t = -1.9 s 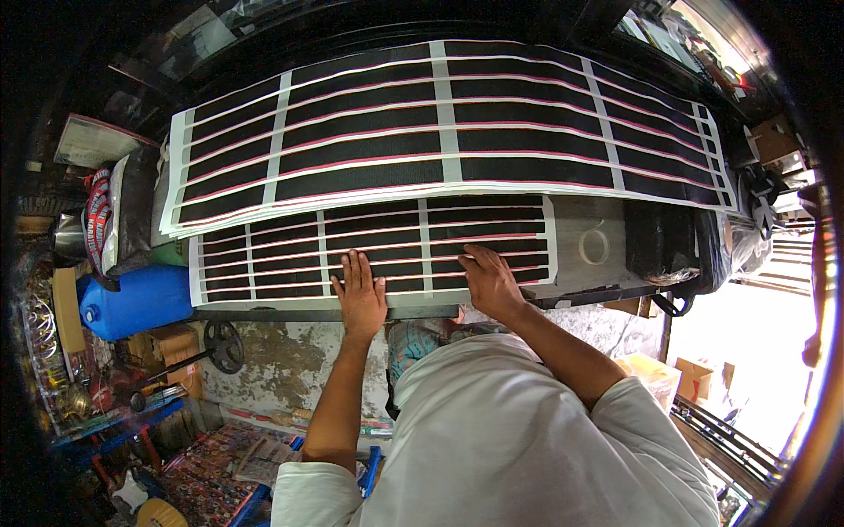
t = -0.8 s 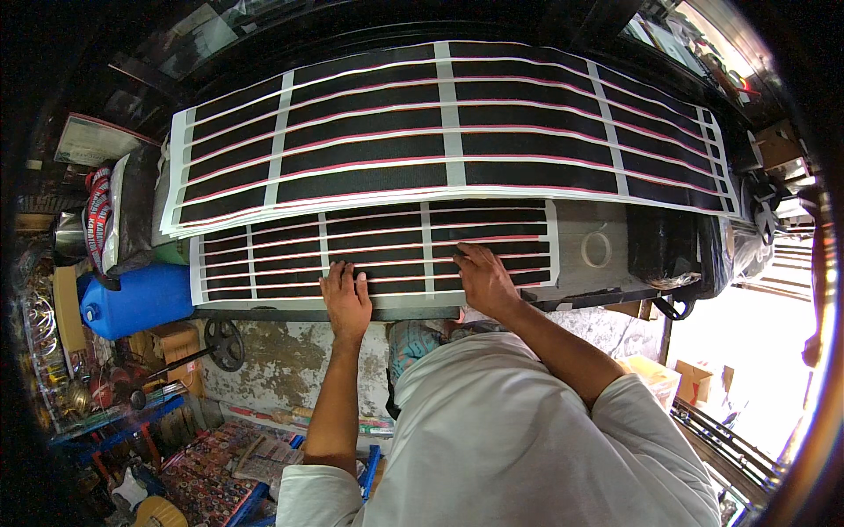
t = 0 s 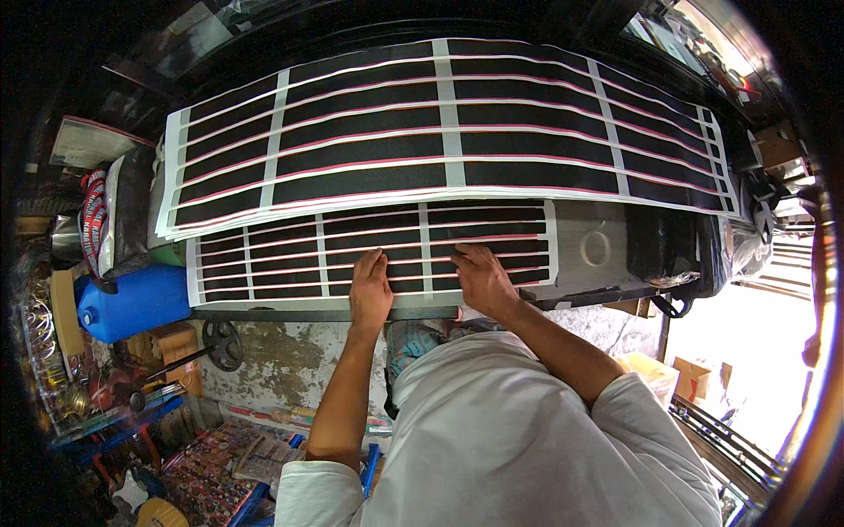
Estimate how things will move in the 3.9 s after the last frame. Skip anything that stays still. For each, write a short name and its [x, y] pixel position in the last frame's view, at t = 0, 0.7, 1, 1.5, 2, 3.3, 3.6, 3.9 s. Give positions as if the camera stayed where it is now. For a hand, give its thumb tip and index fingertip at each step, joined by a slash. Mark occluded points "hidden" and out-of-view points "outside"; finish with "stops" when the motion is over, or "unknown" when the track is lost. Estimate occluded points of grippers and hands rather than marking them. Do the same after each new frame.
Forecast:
left hand: [384, 269]/[384, 256] [413, 255]/[416, 244] [416, 254]/[419, 240] [428, 257]/[429, 237] [419, 252]/[422, 237] [334, 255]/[322, 236] stops
right hand: [463, 274]/[455, 259] [447, 257]/[438, 243] [448, 255]/[439, 241] [449, 257]/[440, 239] [449, 257]/[445, 221] [522, 224]/[546, 217] stops

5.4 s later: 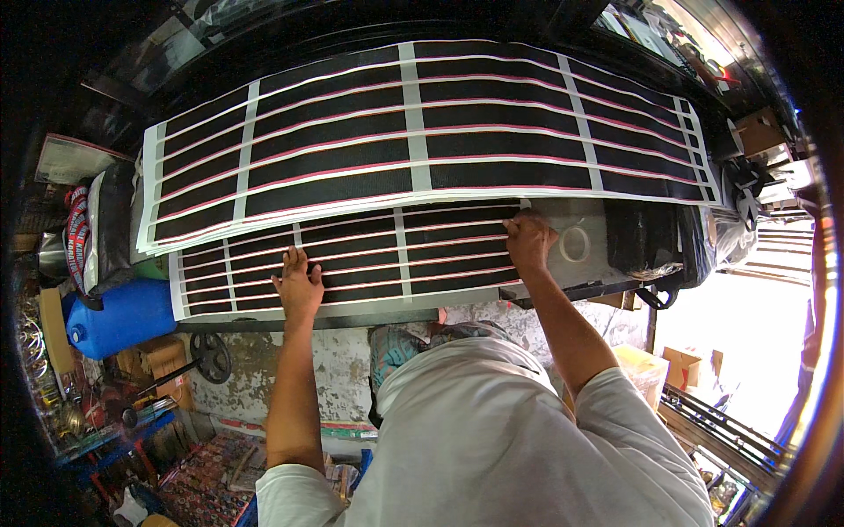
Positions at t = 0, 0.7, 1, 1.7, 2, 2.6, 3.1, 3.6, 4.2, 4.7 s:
left hand: [315, 266]/[300, 249] [389, 250]/[387, 235] [392, 250]/[391, 237] [393, 248]/[393, 237] [399, 252]/[398, 229] [400, 253]/[401, 224] [331, 265]/[324, 246] [325, 277]/[312, 256] [310, 257]/[294, 238] [319, 256]/[304, 235]
right hand: [507, 221]/[519, 219] [422, 245]/[415, 233] [421, 244]/[414, 232] [421, 244]/[415, 231] [422, 246]/[416, 231] [422, 244]/[415, 230] [430, 257]/[417, 238] [430, 269]/[408, 245] [521, 229]/[525, 222] [504, 214]/[520, 208]

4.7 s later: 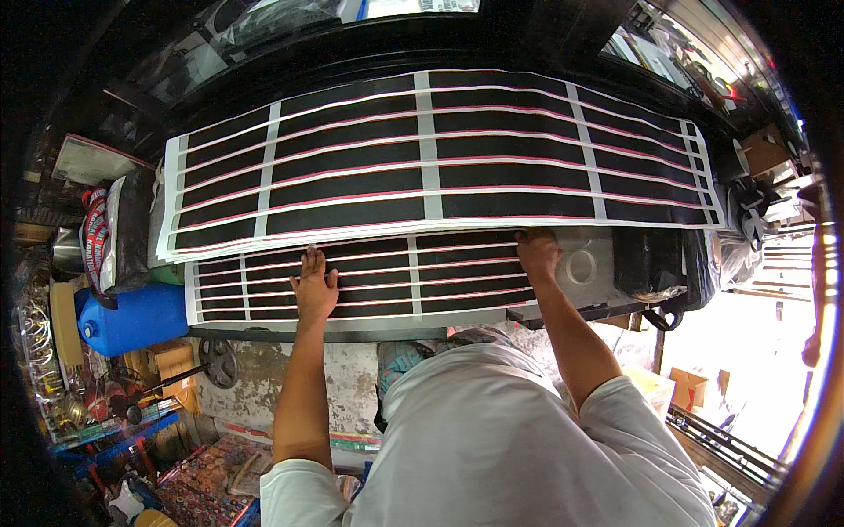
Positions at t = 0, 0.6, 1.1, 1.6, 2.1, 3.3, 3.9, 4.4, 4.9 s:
left hand: [332, 272]/[318, 252] [332, 273]/[318, 252] [330, 274]/[315, 253] [391, 286]/[376, 264] [415, 279]/[398, 256] [424, 280]/[404, 253] [393, 268]/[378, 248] [375, 272]/[357, 247] [400, 276]/[384, 248]
right hand: [512, 235]/[529, 230] [515, 232]/[529, 229] [518, 231]/[530, 227] [473, 259]/[469, 243] [431, 273]/[428, 250] [432, 276]/[425, 250] [433, 275]/[428, 248] [452, 275]/[446, 251] [451, 280]/[447, 258]

